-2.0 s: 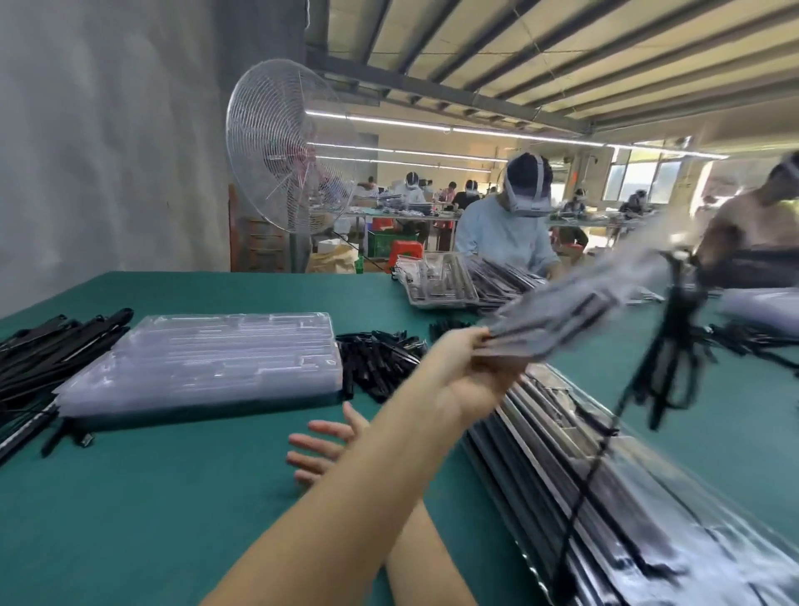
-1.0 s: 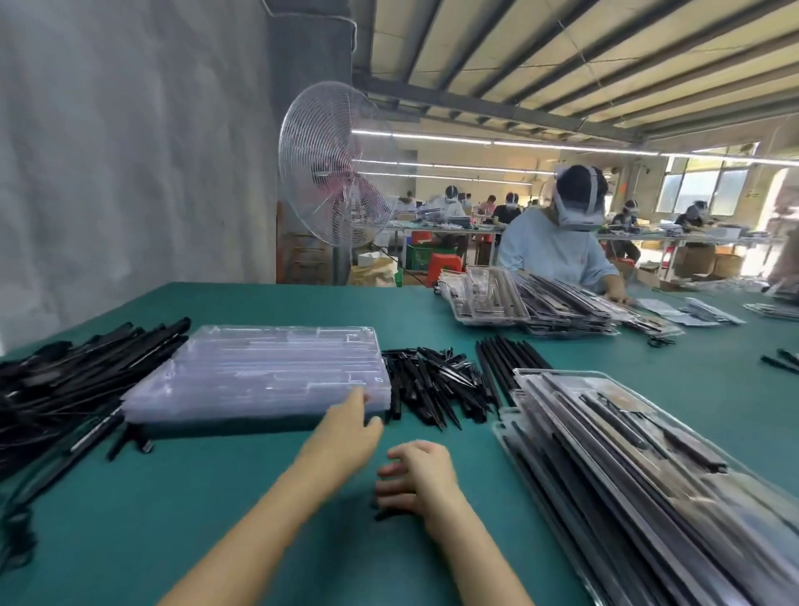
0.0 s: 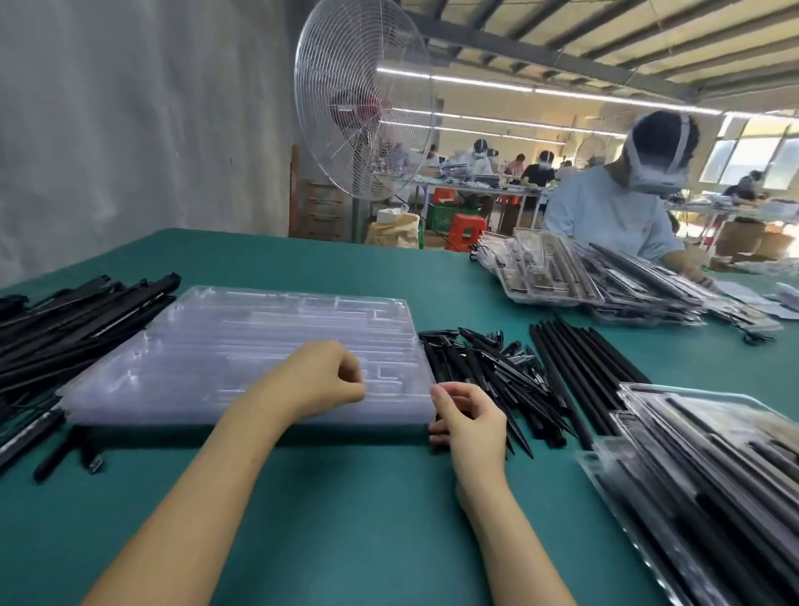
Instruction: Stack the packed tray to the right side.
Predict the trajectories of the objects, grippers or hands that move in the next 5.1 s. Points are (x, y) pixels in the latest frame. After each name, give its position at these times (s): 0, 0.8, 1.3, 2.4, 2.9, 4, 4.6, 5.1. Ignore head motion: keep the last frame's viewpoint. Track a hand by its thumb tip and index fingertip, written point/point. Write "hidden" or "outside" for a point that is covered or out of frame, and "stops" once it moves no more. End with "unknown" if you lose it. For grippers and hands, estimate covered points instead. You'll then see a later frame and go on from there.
left hand: (357, 386)/(357, 397) (382, 392)/(374, 399) (379, 388)/(374, 398) (353, 386)/(388, 394) (358, 384)/(397, 383) (383, 385)/(402, 386) (372, 366)/(403, 365) (421, 385)/(409, 383)

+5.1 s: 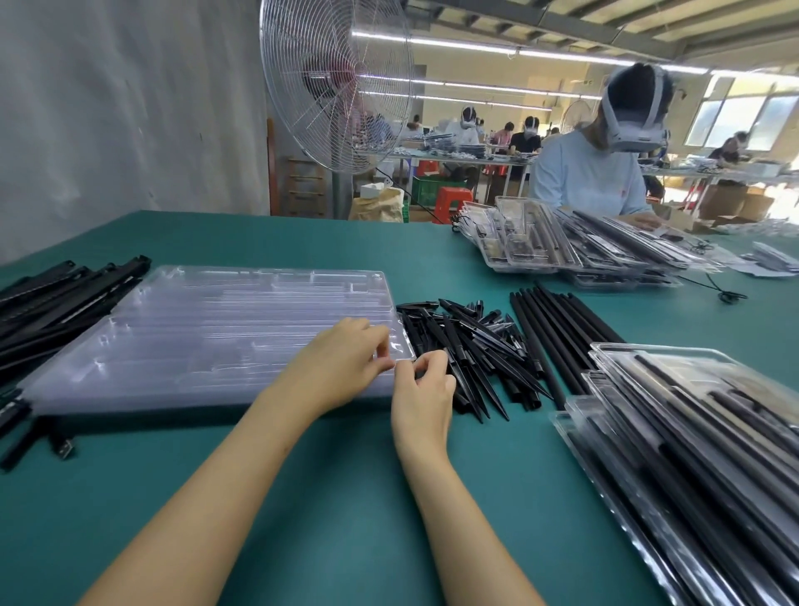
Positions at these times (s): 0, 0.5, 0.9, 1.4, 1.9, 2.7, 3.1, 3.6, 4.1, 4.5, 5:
clear plastic clamshell tray: (240, 325) (239, 322) (239, 321) (232, 322) (227, 326) (223, 324) (226, 320) (224, 298) (221, 299) (214, 291) (174, 235)
left hand: (395, 354)/(384, 353) (381, 306)/(366, 316) (369, 298)/(360, 317) (367, 313)/(358, 328) (365, 305)/(356, 321) (361, 280)/(353, 295) (361, 277)/(349, 293) (351, 254)/(339, 270) (351, 253)/(339, 267) (336, 225)/(326, 243) (280, 168)/(272, 190)
right hand: (404, 364)/(408, 372) (402, 358)/(403, 343) (402, 357)/(390, 350) (378, 346)/(375, 350) (371, 369)/(375, 340) (357, 354)/(357, 317) (355, 349)/(363, 335) (346, 351)/(355, 334) (346, 346)/(347, 312) (355, 322)/(356, 311) (360, 323)/(353, 291)

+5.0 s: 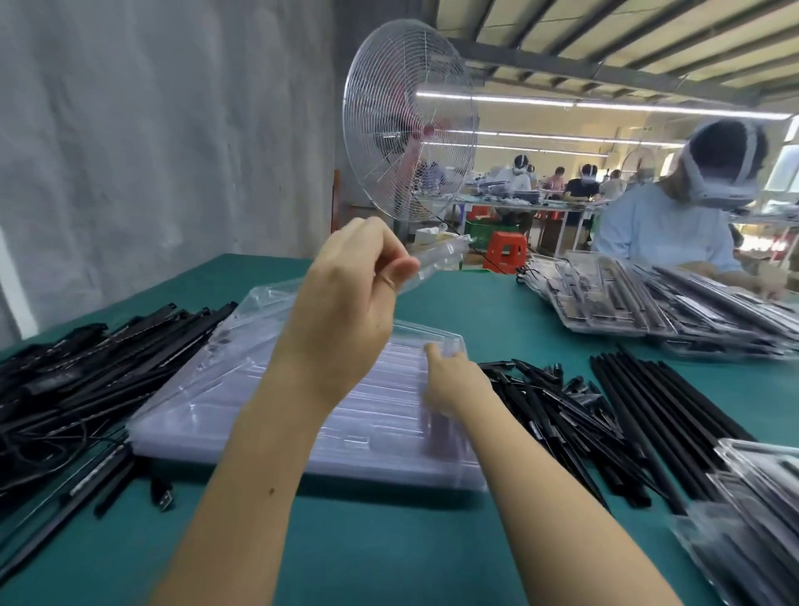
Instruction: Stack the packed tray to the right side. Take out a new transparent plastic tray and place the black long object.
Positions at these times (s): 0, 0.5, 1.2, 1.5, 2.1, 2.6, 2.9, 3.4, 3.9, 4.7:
clear plastic clamshell tray: (293, 306) (328, 356) (290, 283) (276, 233) (415, 187) outside outside (404, 598) (384, 564) (383, 555)
left hand: (405, 252)/(395, 272) (394, 413)/(394, 363) (215, 310)/(238, 297) (172, 261)/(184, 242) (239, 224)/(264, 191) outside outside (217, 521)/(199, 486) (185, 489)/(200, 488) (190, 476)/(204, 472)
right hand: (438, 385)/(429, 350) (399, 373)/(414, 384) (279, 375)/(303, 349) (289, 382)/(306, 349) (534, 327)/(518, 341) (663, 581)/(655, 585) outside outside/(651, 526) (629, 496)/(602, 483) (647, 437)/(663, 426)

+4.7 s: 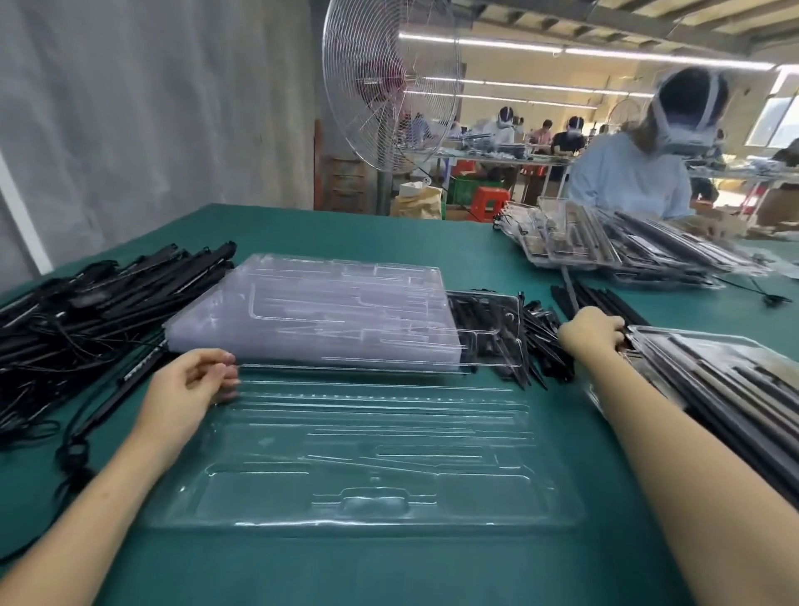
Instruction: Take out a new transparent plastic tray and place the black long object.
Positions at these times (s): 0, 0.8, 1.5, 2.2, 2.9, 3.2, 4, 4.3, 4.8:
clear plastic clamshell tray: (375, 419) (402, 436) (387, 448) (387, 448) (359, 442) (366, 437) (355, 456) (351, 459) (346, 468)
long black rod: (573, 297) (378, 300) (386, 367) (399, 453) (362, 441) stops
short black pointed stake: hidden hidden hidden hidden hidden hidden (435, 436) (443, 472) (450, 470)
left hand: (220, 366)/(232, 361) (246, 393)/(269, 393) (279, 403)/(276, 401) (286, 413)/(274, 412) (249, 390)/(249, 373) (253, 388)/(253, 373) (256, 389)/(252, 381) (257, 390)/(252, 381) (264, 385)/(259, 379)
right hand: (580, 335)/(594, 328) (329, 405)/(336, 385) (342, 362)/(350, 364) (542, 441)/(552, 432) (565, 353)/(554, 340) (565, 353)/(561, 335) (443, 429)/(449, 419) (453, 460)/(460, 463) (490, 465)/(489, 473)

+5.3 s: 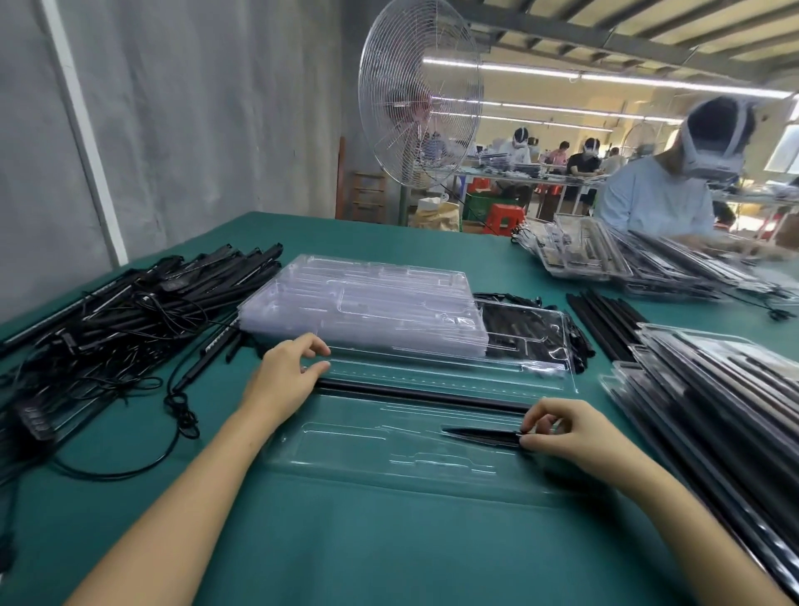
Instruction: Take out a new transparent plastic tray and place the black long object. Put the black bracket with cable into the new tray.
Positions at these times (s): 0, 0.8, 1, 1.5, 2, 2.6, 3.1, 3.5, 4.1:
black bracket bars with cable: hidden hidden hidden (145, 317) (138, 321) (281, 240) (499, 246) (574, 256) (659, 214)
left hand: (327, 361)/(329, 357) (263, 352)/(290, 344) (213, 352)/(204, 332) (165, 319)/(150, 285) (157, 323)/(133, 309) (256, 253)/(245, 246) (431, 366)/(434, 280) (349, 307)/(351, 254) (322, 315)/(326, 259)
right hand: (515, 443)/(525, 439) (518, 431)/(522, 434) (509, 419)/(516, 436) (515, 413)/(519, 433) (517, 418)/(518, 437) (476, 357)/(468, 350) (458, 242)/(468, 248) (569, 232)/(580, 250) (603, 198)/(616, 195)

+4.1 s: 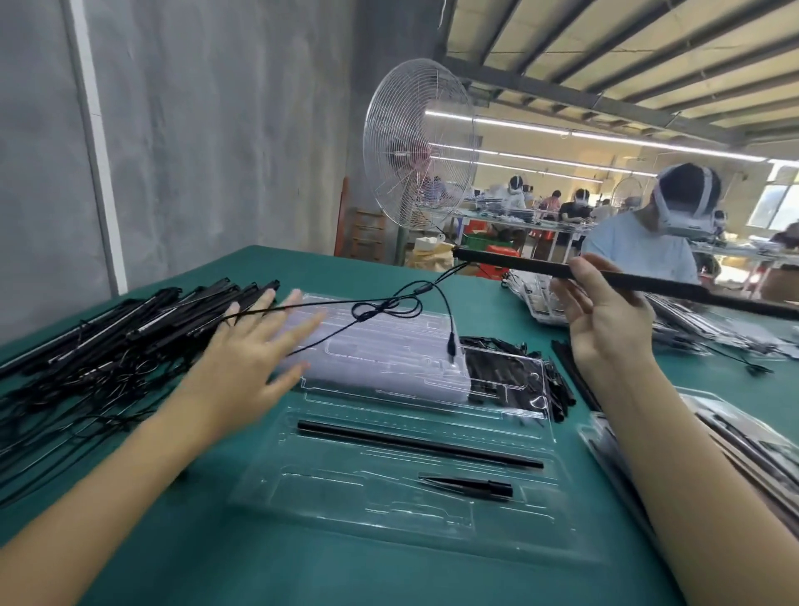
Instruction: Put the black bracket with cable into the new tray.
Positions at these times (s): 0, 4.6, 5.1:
black bracket bars with cable: (618, 281) (436, 395) (531, 345)
right hand: (570, 263)/(580, 261) (413, 384)/(414, 386) unknown

